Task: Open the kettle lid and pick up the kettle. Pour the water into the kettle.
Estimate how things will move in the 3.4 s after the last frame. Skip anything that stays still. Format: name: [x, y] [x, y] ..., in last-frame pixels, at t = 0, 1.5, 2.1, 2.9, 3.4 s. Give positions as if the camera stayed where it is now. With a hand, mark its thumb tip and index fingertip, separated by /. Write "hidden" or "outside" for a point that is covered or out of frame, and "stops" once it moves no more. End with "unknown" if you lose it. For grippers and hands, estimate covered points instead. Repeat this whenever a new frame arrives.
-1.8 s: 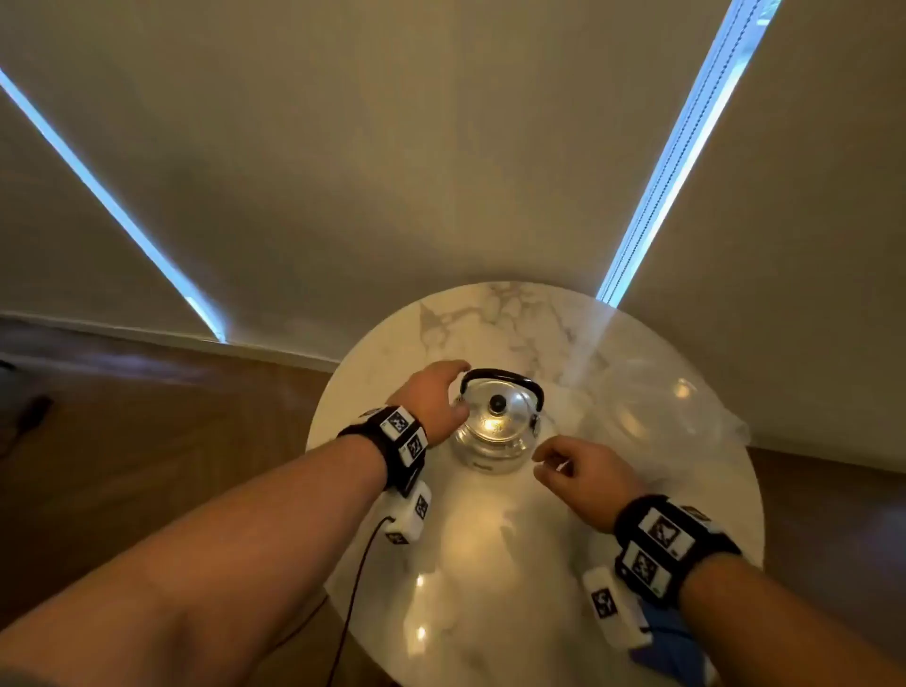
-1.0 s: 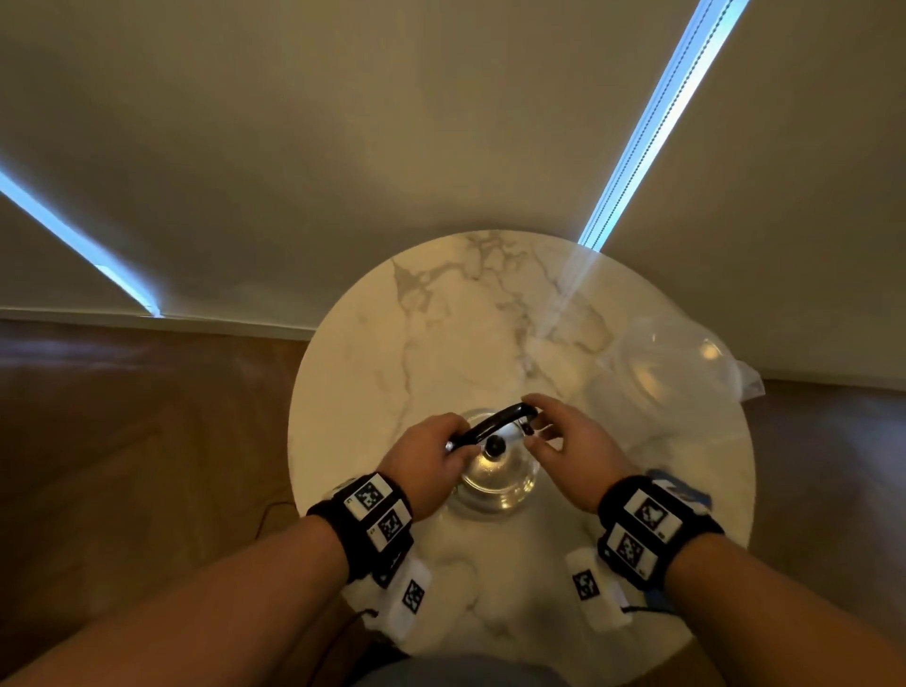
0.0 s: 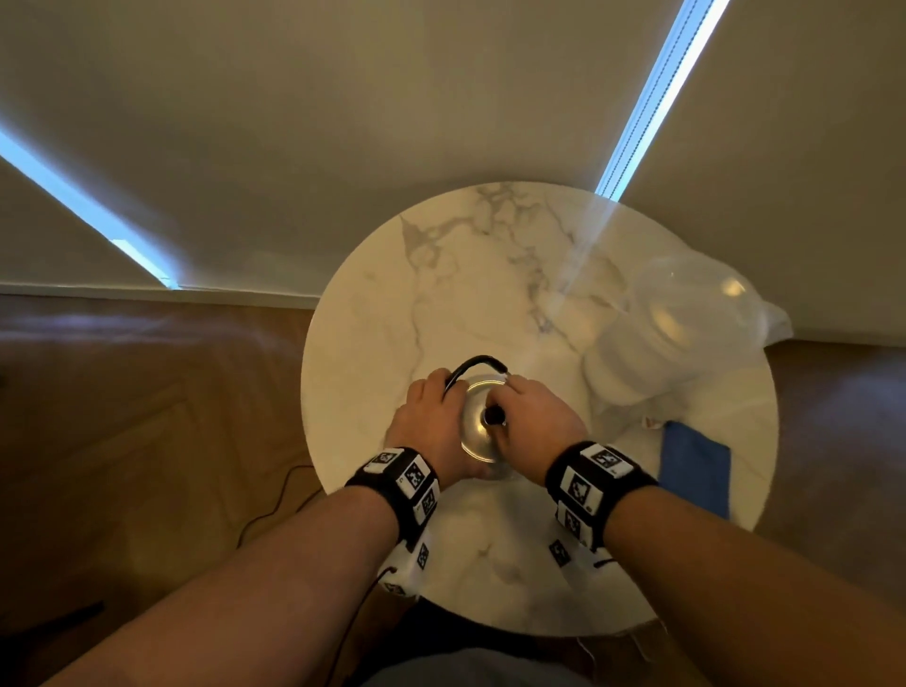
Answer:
round metal lid with black knob: [491, 418] [528, 519] stops
translucent plastic pitcher: [677, 327] [677, 327] [677, 327] [662, 368] [628, 429]
left hand: [506, 474]/[470, 388] [502, 455]/[497, 373] [599, 449]/[597, 405] [626, 390]/[572, 359] [572, 422]/[567, 410]
right hand: [492, 416]/[490, 407] [693, 327]/[692, 327] [732, 313]/[740, 331] [738, 363]/[706, 407] [703, 403]/[719, 442]

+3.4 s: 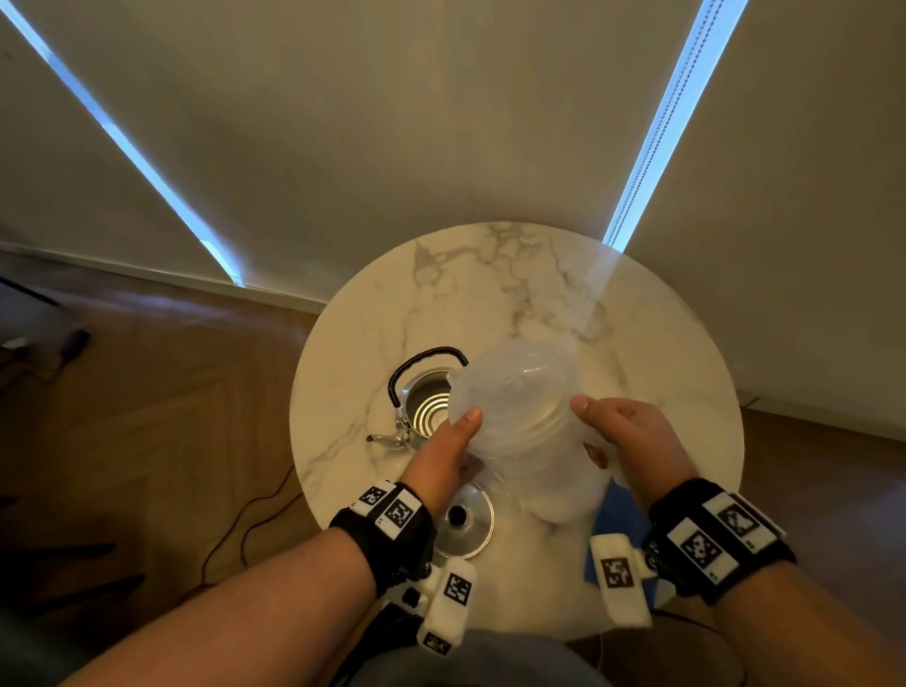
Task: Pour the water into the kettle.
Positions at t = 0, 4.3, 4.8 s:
right hand: [576, 401]/[600, 446] [511, 357]/[554, 403] [510, 353]/[552, 399]

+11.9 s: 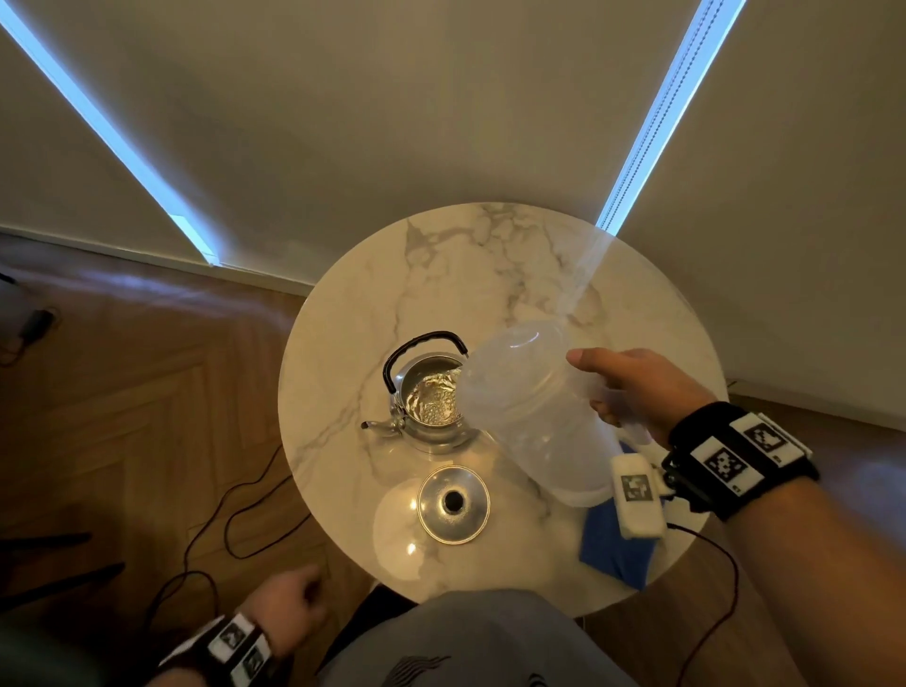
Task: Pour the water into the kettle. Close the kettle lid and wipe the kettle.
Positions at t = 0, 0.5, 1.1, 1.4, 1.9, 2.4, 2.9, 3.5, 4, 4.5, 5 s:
round metal lid with black knob: [453, 504] [453, 504] [453, 504] [453, 504] [439, 478] [429, 380] [432, 381] stops
blue cloth: [620, 535] [620, 535] [620, 535] [620, 535] [620, 535] [620, 535] [620, 535] [620, 535] [603, 510] [477, 499] [457, 433]

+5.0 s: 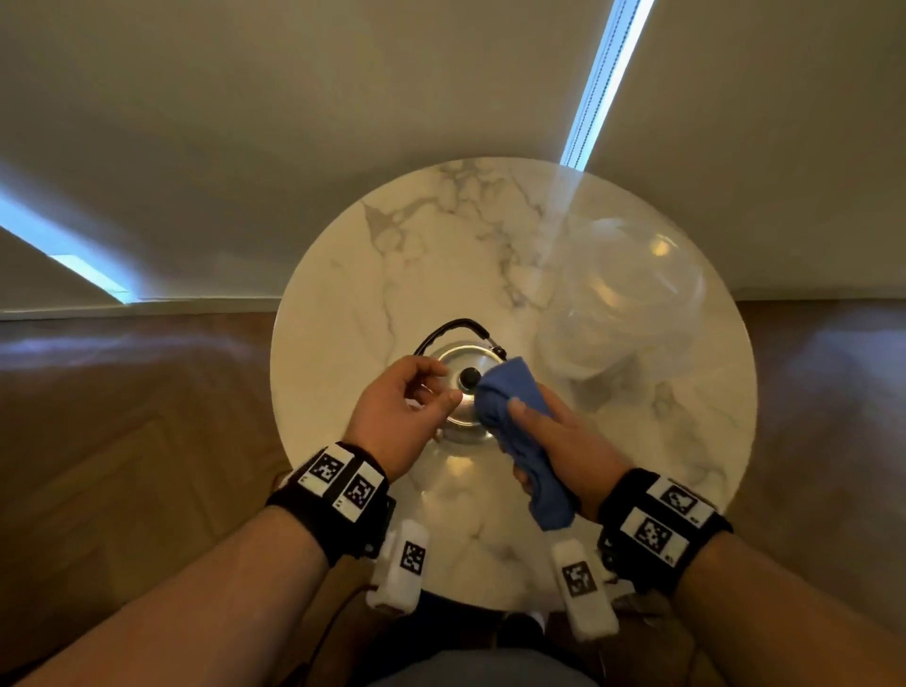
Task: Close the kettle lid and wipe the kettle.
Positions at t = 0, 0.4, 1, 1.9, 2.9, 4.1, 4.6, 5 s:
blue cloth: [522, 432] [484, 373] [492, 401] [473, 367] [437, 399] [497, 371] [495, 406] [518, 384]
left hand: [455, 395]/[445, 374] [450, 419]/[442, 355] [453, 417]/[437, 362] [454, 417]/[435, 360] [437, 411]/[431, 366] [438, 423]/[432, 370] [468, 412]/[482, 365] [451, 408]/[469, 364]
right hand: [510, 403]/[497, 399] [491, 377]/[487, 351] [499, 423]/[487, 393] [485, 362]/[471, 356] [450, 417]/[434, 405] [501, 388]/[493, 354] [504, 428]/[496, 394] [520, 367]/[508, 360]

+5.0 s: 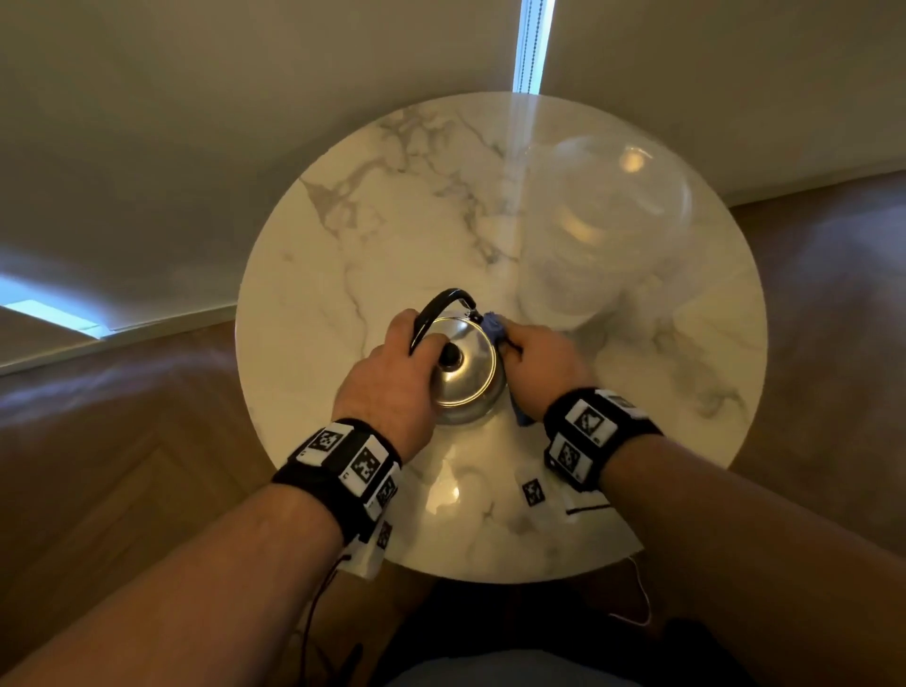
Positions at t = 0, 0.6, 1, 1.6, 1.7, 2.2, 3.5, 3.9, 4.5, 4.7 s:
blue cloth: [503, 350] [516, 389] [517, 365] [469, 433] [454, 443] [444, 463] [508, 362] [541, 413] [587, 430] [597, 431]
left hand: [433, 392]/[443, 340] [435, 393]/[446, 350] [439, 389]/[445, 346] [433, 390]/[442, 345] [434, 390]/[443, 348] [426, 396]/[439, 344] [429, 391]/[436, 349] [434, 392]/[448, 339] [410, 346]/[438, 353] [415, 344]/[439, 351]
right hand: [501, 331]/[489, 325] [516, 386]/[499, 358] [517, 352]/[512, 357] [470, 439]/[471, 419] [440, 444]/[436, 432] [436, 444]/[440, 441] [513, 353]/[502, 324] [537, 380]/[525, 377] [581, 390]/[569, 401] [594, 395]/[579, 401]

